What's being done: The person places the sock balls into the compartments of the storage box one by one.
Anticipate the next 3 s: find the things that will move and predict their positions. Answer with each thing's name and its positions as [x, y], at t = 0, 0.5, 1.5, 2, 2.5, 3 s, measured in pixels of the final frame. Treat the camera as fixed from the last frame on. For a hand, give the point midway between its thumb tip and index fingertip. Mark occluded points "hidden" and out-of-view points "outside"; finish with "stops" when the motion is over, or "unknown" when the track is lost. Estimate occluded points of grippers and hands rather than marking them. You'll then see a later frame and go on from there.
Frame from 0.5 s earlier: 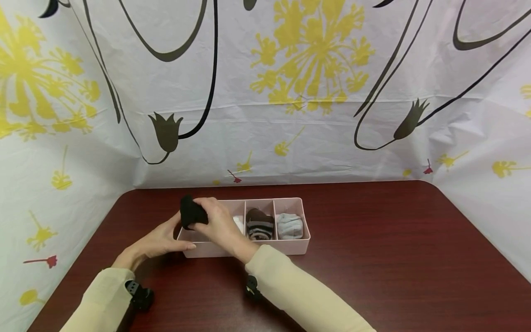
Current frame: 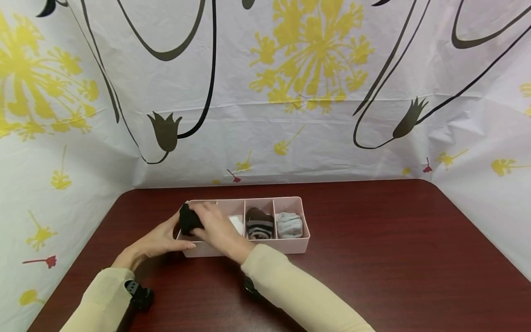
black sock ball: [190, 219] [190, 223] [191, 228] [191, 231] stops
right hand: [195, 219] [197, 225] [200, 229] stops

